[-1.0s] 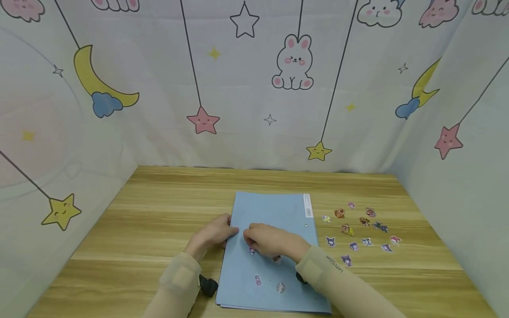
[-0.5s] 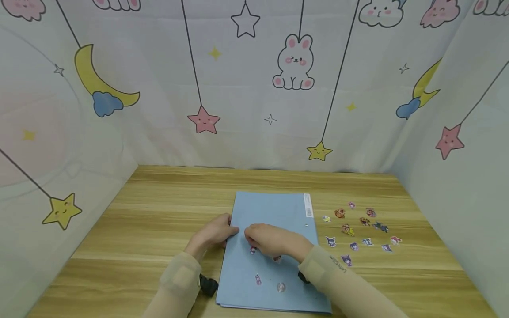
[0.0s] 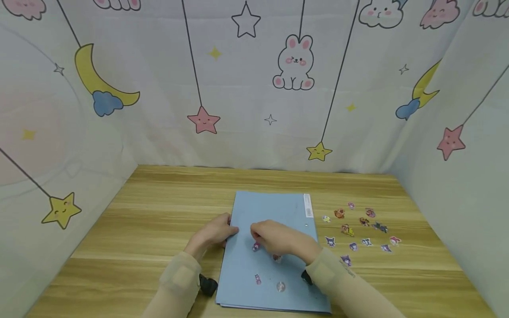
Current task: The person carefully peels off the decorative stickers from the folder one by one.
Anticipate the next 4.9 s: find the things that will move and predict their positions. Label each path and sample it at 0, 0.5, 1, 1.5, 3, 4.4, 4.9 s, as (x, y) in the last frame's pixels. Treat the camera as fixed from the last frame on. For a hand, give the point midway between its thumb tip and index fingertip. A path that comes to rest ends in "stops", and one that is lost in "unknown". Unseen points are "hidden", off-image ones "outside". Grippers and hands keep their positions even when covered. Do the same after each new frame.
magenta and purple cartoon sticker: (256, 246) (290, 226) (347, 236) (371, 260) hidden (372, 262) (372, 262)
right hand: (251, 239) (287, 219) (343, 230) (365, 254) (338, 242) (271, 257) (271, 257)

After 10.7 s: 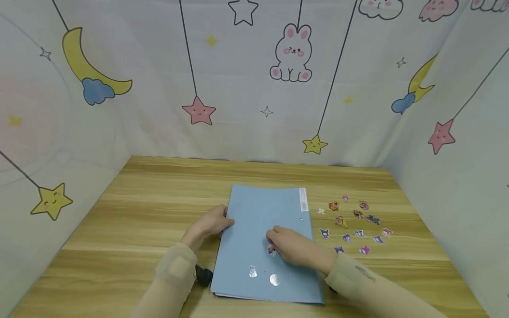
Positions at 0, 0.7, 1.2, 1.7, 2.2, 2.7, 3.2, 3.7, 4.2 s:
white-edged cartoon character sticker: (271, 250) (271, 249) (271, 249) (274, 249) (280, 245) (312, 222) (357, 231) (381, 251) (381, 252)
right hand: (265, 243) (264, 241) (265, 242) (268, 243) (276, 237) (309, 219) (352, 227) (373, 247) (373, 249)

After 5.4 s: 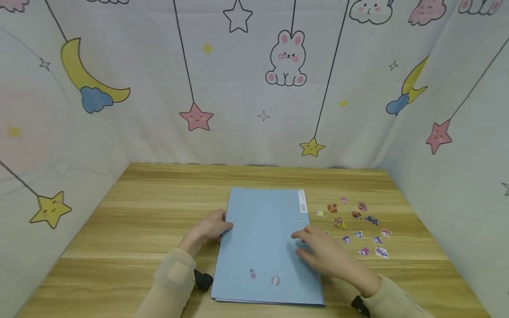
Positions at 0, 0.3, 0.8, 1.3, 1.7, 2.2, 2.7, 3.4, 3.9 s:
right hand: (289, 244) (255, 266) (250, 278) (248, 279) (248, 271) stops

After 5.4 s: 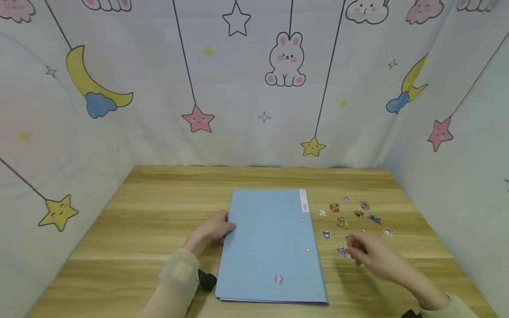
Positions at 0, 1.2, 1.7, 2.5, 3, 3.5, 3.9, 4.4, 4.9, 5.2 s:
small pink bunny sticker: (346, 253) (365, 268) stops
right hand: (340, 249) (361, 264) (319, 254) (271, 289) (270, 288) (271, 284) (269, 280) stops

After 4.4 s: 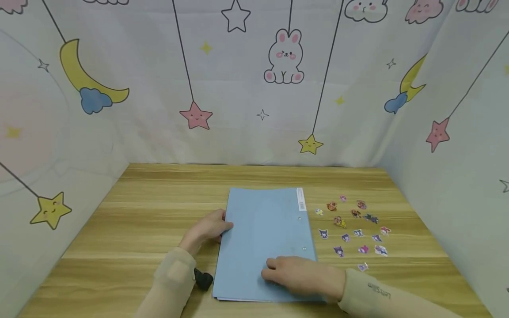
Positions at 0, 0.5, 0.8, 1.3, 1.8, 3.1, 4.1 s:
round pale pink sticker: (274, 279) (275, 277) (275, 276) (291, 269) (349, 256) (401, 252) (402, 253)
right hand: (266, 279) (269, 279) (268, 277) (284, 267) (342, 256) (395, 249) (396, 249)

